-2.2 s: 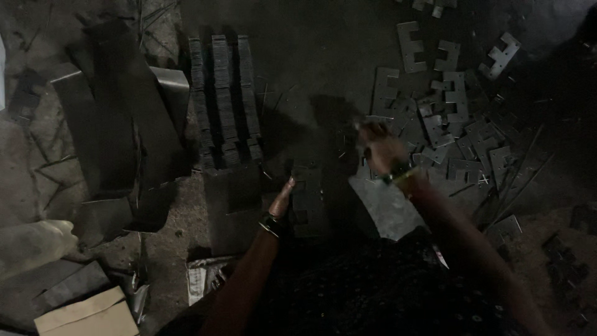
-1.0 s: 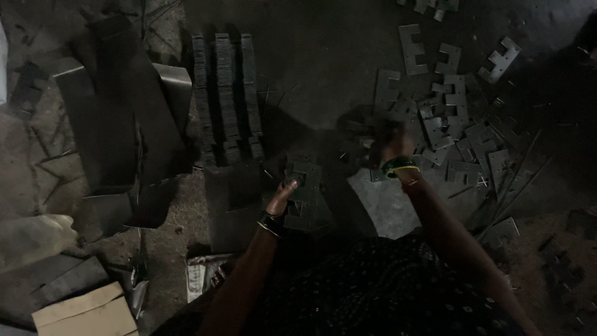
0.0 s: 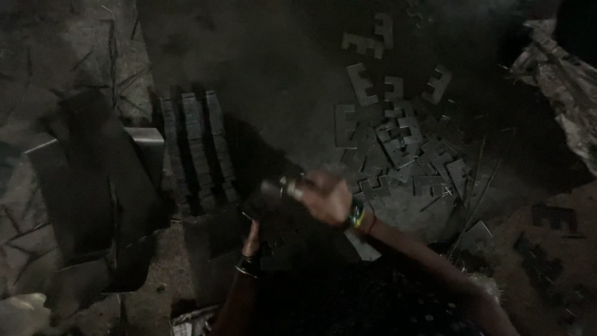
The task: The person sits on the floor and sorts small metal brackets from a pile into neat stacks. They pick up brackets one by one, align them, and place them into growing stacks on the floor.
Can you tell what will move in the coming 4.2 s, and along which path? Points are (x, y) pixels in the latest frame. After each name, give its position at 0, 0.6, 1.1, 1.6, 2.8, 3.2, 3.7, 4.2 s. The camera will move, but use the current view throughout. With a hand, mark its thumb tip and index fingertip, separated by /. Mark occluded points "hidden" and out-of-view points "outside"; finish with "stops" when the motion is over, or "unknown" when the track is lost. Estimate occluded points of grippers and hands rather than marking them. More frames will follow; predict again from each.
stack of E-shaped metal plates: (278, 241) (305, 230) (304, 229) (307, 227) (268, 220) (270, 215) (226, 228) (208, 235)
left hand: (259, 217)/(266, 206) (295, 222)/(292, 207) (299, 222)/(289, 201) (298, 235)/(290, 209) (258, 241)/(258, 207) (262, 237)/(260, 210) (218, 246)/(217, 217) (204, 248)/(208, 223)
right hand: (301, 195)/(295, 184) (321, 229)/(319, 219) (320, 225)/(319, 213) (323, 219)/(321, 206) (328, 219)/(327, 202) (331, 222)/(329, 206) (327, 237)/(338, 213) (343, 227)/(349, 206)

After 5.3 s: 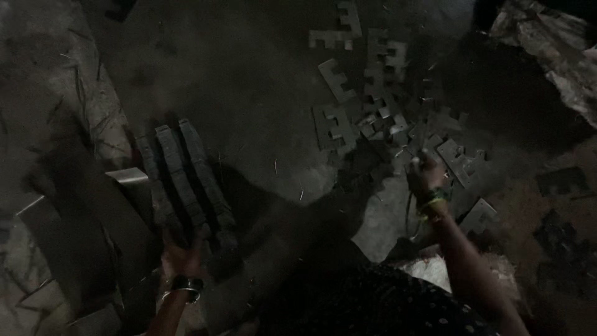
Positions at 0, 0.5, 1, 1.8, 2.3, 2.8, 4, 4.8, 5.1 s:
stack of E-shaped metal plates: (207, 245) (201, 245) (203, 252) (199, 247) (204, 238) (206, 245) (221, 258) (218, 252) (215, 253)
long bent metal wire: (416, 154) (402, 52) (366, 101) (340, 97) (381, 118) (409, 180) (461, 238) (497, 198) (471, 181)
left hand: (204, 230)/(166, 225) (194, 238)/(156, 230) (179, 274)/(179, 247) (185, 240)/(153, 236) (207, 224)/(181, 199) (228, 264)/(227, 242) (247, 286)/(251, 264) (246, 282)/(249, 261) (242, 283)/(245, 262)
right hand: (418, 159)/(422, 153) (385, 73)/(402, 57) (378, 163)/(387, 140) (371, 154)/(374, 139) (405, 180)/(414, 158) (434, 256)/(446, 232) outside/(503, 330) (488, 229)/(499, 210) (455, 201)/(471, 186)

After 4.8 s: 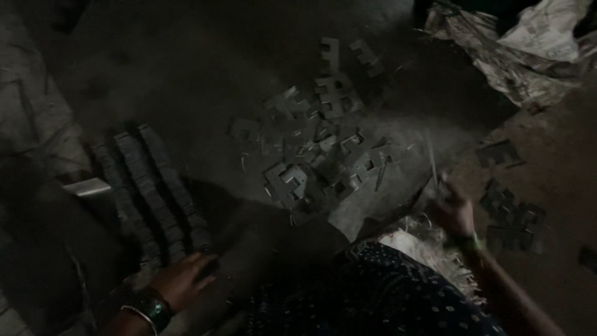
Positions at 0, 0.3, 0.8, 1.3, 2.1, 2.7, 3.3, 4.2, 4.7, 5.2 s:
stack of E-shaped metal plates: hidden hidden hidden hidden (277, 137) (248, 200) (234, 240) (285, 201) (281, 201) (272, 209)
long bent metal wire: (433, 163) (411, 152) (432, 174) (403, 144) stops
left hand: (213, 280)/(215, 260) (210, 282)/(211, 261) (248, 252)/(249, 233) (278, 137)/(281, 117) (272, 147)/(257, 144) (300, 187)/(293, 172) (286, 191)/(283, 176) (279, 195)/(261, 182) (273, 202)/(261, 184) (253, 204)/(248, 187)
right hand: (432, 196)/(440, 178) (403, 175)/(415, 160) (433, 220)/(445, 200) (340, 128)/(350, 108) (316, 127)/(309, 119) (292, 192)/(278, 184) (284, 159)/(285, 150) (287, 189)/(272, 177) (330, 161)/(332, 146) (304, 186)/(312, 162)

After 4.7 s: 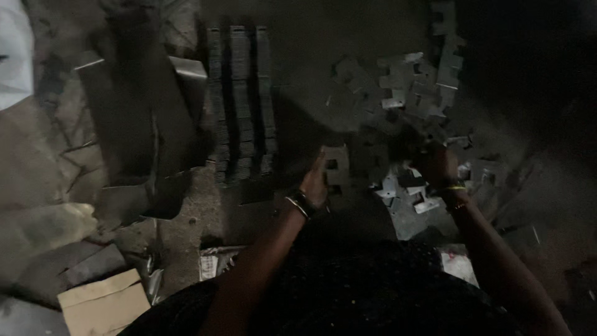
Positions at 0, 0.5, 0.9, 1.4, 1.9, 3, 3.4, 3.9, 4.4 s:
stack of E-shaped metal plates: (337, 175) (326, 179) (323, 180) (314, 174) (316, 178) (330, 183) (339, 187) (342, 187) (337, 179)
left hand: (329, 172)/(325, 149) (313, 166)/(312, 145) (300, 154)/(310, 158) (300, 201)/(305, 172) (287, 160)/(317, 163) (305, 155)/(313, 155) (323, 159)/(332, 161) (332, 157)/(342, 170) (329, 169)/(332, 169)
right hand: (407, 161)/(418, 147) (368, 173)/(388, 153) (377, 171)/(370, 160) (361, 161)/(379, 140) (336, 169)/(348, 146) (371, 201)/(369, 184) (406, 188)/(418, 172) (399, 186)/(404, 179) (418, 171)/(425, 167)

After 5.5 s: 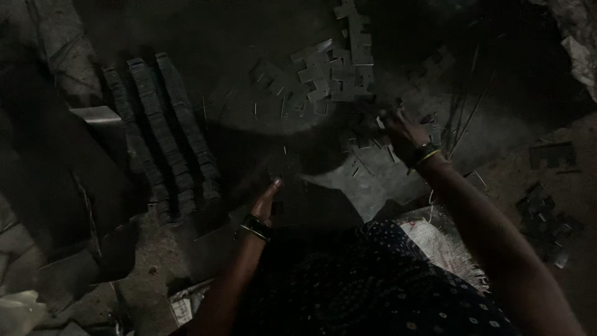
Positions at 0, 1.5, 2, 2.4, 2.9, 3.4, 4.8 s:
stack of E-shaped metal plates: (291, 191) (288, 188) (292, 182) (298, 188) (294, 187) (290, 191) (275, 186)
E-shaped metal plate: (418, 141) (418, 141) (418, 141) (418, 141) (406, 142) (289, 199) hidden
left hand: (276, 180)/(281, 176) (273, 176)/(277, 175) (279, 176)/(288, 174) (282, 176)/(289, 171) (274, 189)/(298, 178) (281, 187)/(288, 185) (255, 188)/(263, 181)
right hand: (392, 138)/(377, 121) (339, 154)/(336, 143) (374, 175)/(373, 152) (381, 178)/(378, 160) (409, 149)/(414, 121) (366, 152)/(361, 133) (327, 175)/(332, 151)

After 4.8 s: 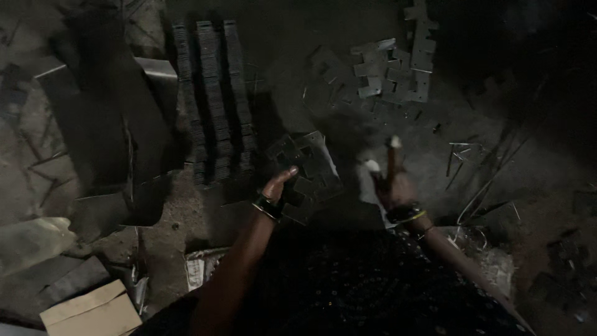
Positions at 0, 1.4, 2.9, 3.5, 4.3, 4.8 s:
stack of E-shaped metal plates: (306, 175) (347, 177) (221, 198) (237, 189) stops
left hand: (287, 174)/(296, 169) (327, 182)/(315, 169) (177, 194)/(174, 182) (205, 201)/(194, 181) (196, 196)/(193, 180) (209, 194)/(196, 176)
right hand: (362, 175)/(370, 152) (370, 191)/(379, 167) (243, 205)/(235, 172) (254, 186)/(253, 160) (241, 202)/(254, 165) (255, 184)/(256, 161)

